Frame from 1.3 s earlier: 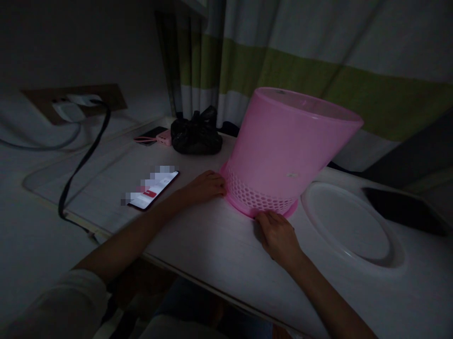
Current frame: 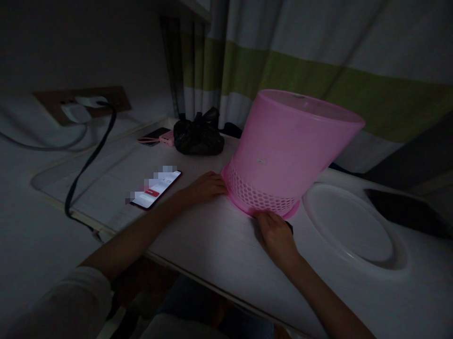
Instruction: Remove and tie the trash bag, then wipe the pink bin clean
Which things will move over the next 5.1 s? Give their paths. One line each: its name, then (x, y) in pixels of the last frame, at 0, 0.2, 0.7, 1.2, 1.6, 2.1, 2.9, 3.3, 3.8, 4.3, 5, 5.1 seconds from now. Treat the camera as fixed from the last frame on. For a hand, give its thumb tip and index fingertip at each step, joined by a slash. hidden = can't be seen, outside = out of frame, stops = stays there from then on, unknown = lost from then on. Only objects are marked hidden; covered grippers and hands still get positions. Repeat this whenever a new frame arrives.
black wiping cloth: (287, 228) (287, 229) (262, 226) (264, 220) (267, 223) (287, 225) (277, 223) (279, 226) (274, 231) (272, 230) (267, 234) (267, 234)
left hand: (222, 193)/(227, 194) (228, 203)/(235, 201) (233, 202)/(231, 203) (229, 197)/(228, 195) (228, 197)/(228, 196) (230, 202)/(230, 196) stops
right hand: (263, 222)/(254, 218) (262, 222)/(254, 219) (265, 220)/(256, 218) (269, 219)/(263, 217) (270, 220)/(262, 216) (283, 215)/(277, 210) (272, 222)/(266, 215) (277, 220)/(271, 217) (272, 223)/(264, 217) (269, 224)/(264, 217) (263, 224)/(257, 221) (263, 224)/(258, 221)

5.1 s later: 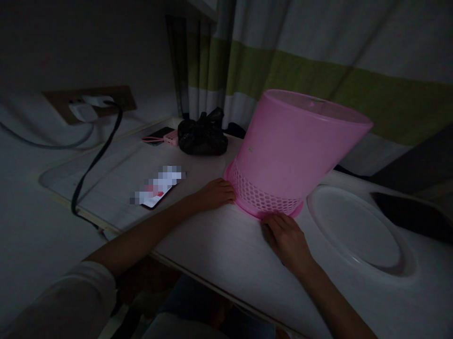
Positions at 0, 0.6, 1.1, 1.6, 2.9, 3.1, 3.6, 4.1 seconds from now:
pink plastic trash bin: (289, 153) (287, 151) (286, 151) (285, 151) (284, 155) (283, 155) (281, 159) (289, 167)
black wiping cloth: (271, 236) (285, 231) (276, 231) (271, 233) (275, 234) (270, 236) (268, 241) (275, 243)
left hand: (235, 202)/(233, 200) (230, 197)/(230, 194) (245, 217)/(246, 212) (243, 213)/(247, 213) (229, 198)/(236, 198) (244, 217)/(250, 215) (249, 225)/(252, 223) (249, 227)/(246, 222)
right hand: (268, 226)/(262, 223) (280, 224)/(274, 224) (274, 220)/(268, 215) (265, 225)/(259, 217) (274, 225)/(264, 220) (269, 227)/(260, 223) (268, 233)/(259, 228) (271, 231)/(264, 229)

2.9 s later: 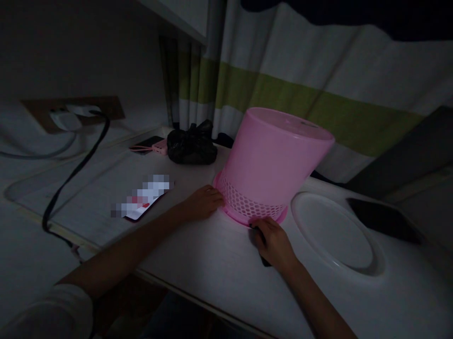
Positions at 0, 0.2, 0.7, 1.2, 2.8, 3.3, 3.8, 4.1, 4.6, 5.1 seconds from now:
pink plastic trash bin: (268, 166) (267, 166) (265, 170) (273, 177) (271, 167) stops
black wiping cloth: (261, 242) (256, 244) (254, 249) (261, 251) (258, 248) (259, 247) stops
left hand: (218, 207)/(224, 207) (231, 226)/(238, 224) (236, 234)/(240, 232) (236, 236)/(233, 231) (235, 228)/(237, 227) (223, 219)/(220, 217) (217, 213)/(216, 212) (213, 206)/(213, 206) (214, 202)/(214, 202) (229, 225)/(235, 224)
right hand: (260, 232)/(250, 228) (255, 235)/(247, 231) (254, 241)/(246, 237) (257, 239)/(250, 237) (255, 236)/(248, 234) (256, 236)/(251, 232) (257, 236)/(251, 232) (257, 236)/(251, 231) (260, 234)/(254, 233) (258, 235)/(250, 229)

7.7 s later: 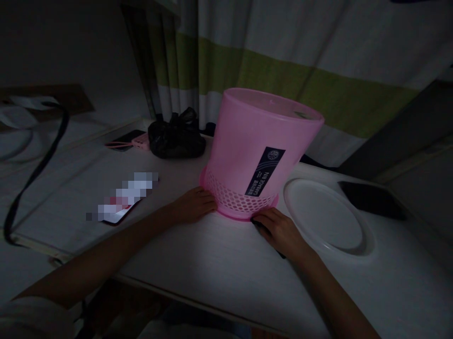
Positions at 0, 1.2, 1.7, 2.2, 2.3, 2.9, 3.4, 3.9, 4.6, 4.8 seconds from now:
pink plastic trash bin: (257, 153) (260, 155) (259, 155) (260, 154) (261, 154) (265, 156) (265, 156) (257, 152) (260, 163) (263, 161)
black wiping cloth: (265, 232) (266, 226) (261, 230) (268, 228) (269, 228) (266, 236) (269, 235) (269, 228) (249, 235) (249, 236)
left hand: (214, 210)/(215, 209) (219, 217)/(221, 213) (220, 215)/(221, 215) (222, 215)/(221, 214) (222, 214)/(220, 214) (221, 216)/(219, 215) (219, 220)/(216, 216) (206, 194)/(205, 193) (227, 227)/(235, 224) (221, 221)/(228, 221)
right hand: (258, 225)/(253, 220) (257, 227)/(249, 221) (259, 226)/(249, 219) (263, 226)/(255, 221) (264, 226)/(256, 220) (253, 231)/(245, 226) (251, 230)/(246, 226) (259, 221)/(254, 217) (242, 230)/(240, 224) (241, 232)/(237, 227)

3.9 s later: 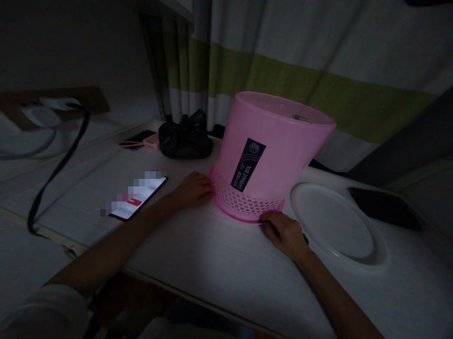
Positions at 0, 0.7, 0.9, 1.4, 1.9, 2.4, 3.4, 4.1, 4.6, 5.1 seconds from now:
pink plastic trash bin: (266, 154) (269, 165) (272, 164) (268, 156) (267, 157) (267, 157) (267, 155) (266, 155) (266, 156) (261, 153)
black wiping cloth: (276, 232) (256, 237) (256, 239) (273, 227) (271, 231) (269, 231) (274, 226) (277, 223) stops
left hand: (214, 195)/(213, 194) (234, 229)/(242, 226) (228, 222)/(235, 222) (212, 195)/(215, 197) (227, 215)/(233, 213) (224, 210)/(225, 212) (223, 207)/(222, 208) (223, 207)/(222, 208) (223, 207)/(222, 207) (219, 204)/(219, 205)
right hand: (266, 224)/(261, 220) (249, 232)/(247, 226) (248, 234)/(244, 228) (266, 223)/(262, 220) (262, 226)/(254, 221) (259, 228)/(254, 224) (264, 224)/(262, 220) (269, 224)/(266, 220) (269, 223)/(271, 223) (275, 220)/(268, 213)

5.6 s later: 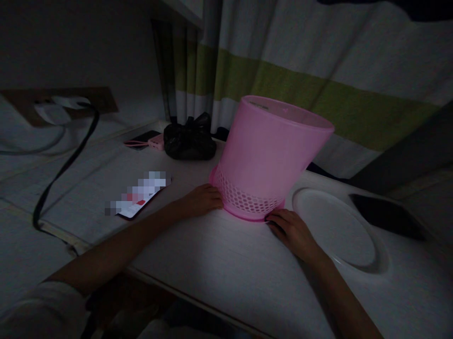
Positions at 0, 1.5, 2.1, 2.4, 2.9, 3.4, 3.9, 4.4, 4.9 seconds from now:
pink plastic trash bin: (265, 157) (269, 160) (265, 160) (265, 160) (267, 161) (265, 160) (273, 162) (270, 161) (275, 161)
black wiping cloth: (279, 228) (278, 234) (278, 233) (286, 237) (275, 238) (291, 260) (288, 260) (280, 261) (283, 260)
left hand: (221, 207)/(222, 207) (233, 222)/(235, 219) (231, 220)/(236, 220) (224, 213)/(228, 215) (235, 228)/(239, 226) (225, 215)/(229, 218) (229, 217)/(236, 216) (232, 222)/(238, 222) (216, 202)/(223, 204)
right hand: (271, 224)/(266, 219) (270, 230)/(263, 222) (272, 226)/(264, 223) (280, 222)/(272, 220) (264, 229)/(257, 229) (272, 225)/(267, 225) (270, 228)/(264, 226) (260, 230)/(255, 229) (266, 227)/(260, 225)

